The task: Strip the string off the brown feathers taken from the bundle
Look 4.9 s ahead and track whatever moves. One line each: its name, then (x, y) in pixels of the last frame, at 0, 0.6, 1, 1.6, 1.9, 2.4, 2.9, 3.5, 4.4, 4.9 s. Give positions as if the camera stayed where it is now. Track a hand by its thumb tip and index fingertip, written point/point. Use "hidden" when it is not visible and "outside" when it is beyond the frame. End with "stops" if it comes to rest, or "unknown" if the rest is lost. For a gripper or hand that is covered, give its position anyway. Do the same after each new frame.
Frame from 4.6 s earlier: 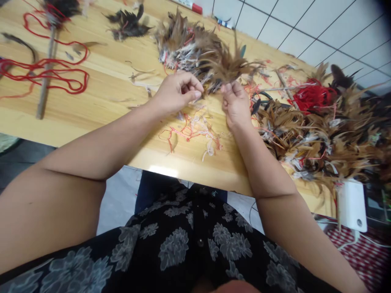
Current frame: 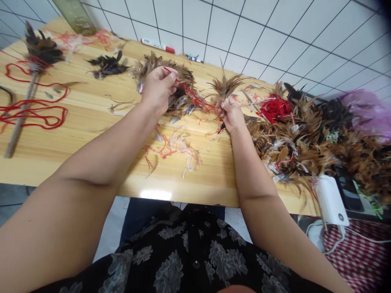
small bunch of brown feathers: (224, 89) (221, 90) (226, 70) (220, 83) (212, 85) (214, 85) (215, 88) (205, 95) (220, 88) (208, 90)
short piece of red string: (185, 85) (175, 76) (187, 102) (192, 100) (195, 112) (200, 104) (203, 107) (202, 112) (205, 112) (202, 109)
left hand: (182, 66)/(174, 78) (187, 75)/(173, 74) (196, 100)/(190, 99) (197, 102)/(195, 97) (207, 115)/(203, 114) (206, 108)/(196, 109) (197, 110)/(200, 112) (194, 108)/(195, 115) (192, 104)/(199, 104) (195, 105)/(198, 102)
right hand: (217, 91)/(224, 105) (214, 92)/(224, 105) (218, 78)/(226, 96) (213, 97)/(217, 102) (201, 99)/(209, 104) (208, 90)/(210, 104) (212, 97)/(213, 107) (203, 105)/(203, 115) (213, 92)/(215, 105) (202, 101)/(206, 109)

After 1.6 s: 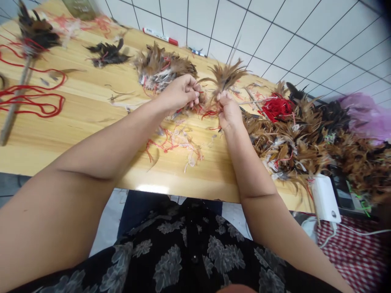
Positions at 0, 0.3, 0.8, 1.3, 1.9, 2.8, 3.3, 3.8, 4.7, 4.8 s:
small bunch of brown feathers: (224, 79) (217, 80) (218, 80) (219, 84) (208, 90) (224, 83) (212, 85) (207, 87) (196, 90) (208, 82)
short piece of red string: (195, 95) (198, 108) (203, 99) (206, 103) (205, 107) (208, 108) (205, 105) (205, 108) (201, 106) (204, 101)
left hand: (200, 97)/(199, 92) (210, 111)/(206, 109) (209, 103)/(200, 104) (199, 105)/(202, 108) (196, 103)/(198, 111) (194, 98)/(202, 100) (198, 100)/(201, 98) (198, 102)/(202, 103) (200, 99)/(194, 98) (200, 102)/(199, 102)
right hand: (216, 93)/(221, 98) (204, 94)/(213, 100) (212, 85)/(213, 100) (215, 92)/(216, 103) (206, 101)/(206, 110) (216, 87)/(218, 101) (205, 97)/(209, 105) (206, 97)/(209, 106) (199, 94)/(203, 107) (208, 90)/(208, 105)

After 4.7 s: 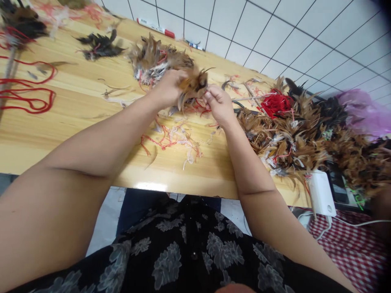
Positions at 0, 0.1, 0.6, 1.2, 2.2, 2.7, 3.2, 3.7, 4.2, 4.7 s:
small bunch of brown feathers: (194, 85) (206, 76) (204, 100) (211, 79) (207, 86) (207, 86) (206, 89) (209, 90) (209, 88) (208, 85)
short piece of red string: (199, 102) (203, 96) (202, 106) (204, 93) (202, 99) (200, 97) (202, 98) (204, 95) (204, 92) (202, 92)
left hand: (198, 94)/(192, 93) (198, 97)/(197, 97) (196, 98)/(199, 104) (205, 93)/(199, 96) (204, 99)/(200, 95) (200, 98)/(202, 98) (198, 98)/(199, 101) (206, 97)/(200, 96) (203, 98)/(198, 95) (205, 92)/(200, 89)
right hand: (197, 89)/(202, 103) (206, 85)/(206, 100) (205, 102)/(200, 107) (201, 102)/(209, 99) (194, 101)/(202, 101) (192, 96)/(203, 102) (196, 101)/(200, 102) (195, 102)/(202, 103) (194, 102)/(200, 102) (198, 98)/(205, 101)

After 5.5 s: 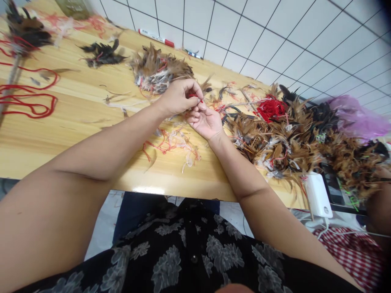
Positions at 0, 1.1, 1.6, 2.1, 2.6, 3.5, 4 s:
small bunch of brown feathers: (204, 90) (205, 94) (203, 102) (195, 101) (196, 106) stops
short piece of red string: (194, 95) (196, 96) (194, 106) (190, 103) (196, 107) stops
left hand: (204, 103)/(198, 98) (197, 102)/(198, 99) (195, 106)/(197, 106) (194, 102)/(190, 102) (191, 105)/(194, 107) (196, 107)/(193, 107) (194, 108)/(194, 110)
right hand: (196, 105)/(202, 106) (190, 108)/(198, 108) (190, 110)/(194, 110) unknown

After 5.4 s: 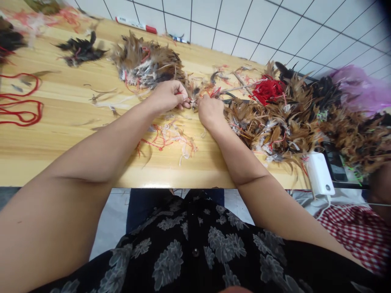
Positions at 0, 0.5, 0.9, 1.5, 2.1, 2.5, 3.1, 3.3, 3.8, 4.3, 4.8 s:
small bunch of brown feathers: (194, 96) (191, 86) (189, 78) (190, 89) (193, 83) (198, 84) (199, 82) (201, 82) (194, 88) (190, 88) (189, 94)
short piece of red string: (190, 102) (191, 100) (188, 92) (191, 93) (188, 94) (189, 98) (195, 100) (196, 98) (191, 91) (185, 82) (186, 87)
left hand: (186, 100)/(184, 97) (190, 104)/(185, 95) (189, 99)/(182, 87) (191, 92)/(185, 87) (188, 100)/(185, 89) (188, 99)/(185, 87) (188, 100)/(189, 88) (189, 104)/(196, 93) (199, 87)/(188, 87) (194, 80)/(184, 83) (197, 88)/(184, 89)

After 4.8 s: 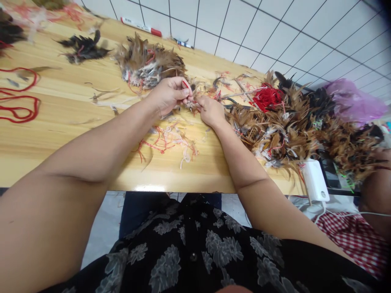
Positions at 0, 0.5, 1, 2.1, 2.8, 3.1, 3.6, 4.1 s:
short piece of red string: (188, 90) (196, 100) (196, 96) (193, 100) (193, 101) (194, 101) (193, 104) (198, 103)
left hand: (199, 93)/(187, 93) (189, 104)/(193, 101) (194, 100)/(190, 94) (193, 106)/(192, 99) (188, 104)/(191, 101) (190, 105)/(192, 102) (188, 103)/(189, 102) (192, 104)/(191, 101)
right hand: (193, 104)/(192, 107) (192, 98)/(193, 105) (193, 91)/(193, 95) (193, 102)/(191, 99) (188, 100)/(191, 104) (189, 98)/(191, 101) (187, 101)/(193, 105) (197, 101)/(198, 103)

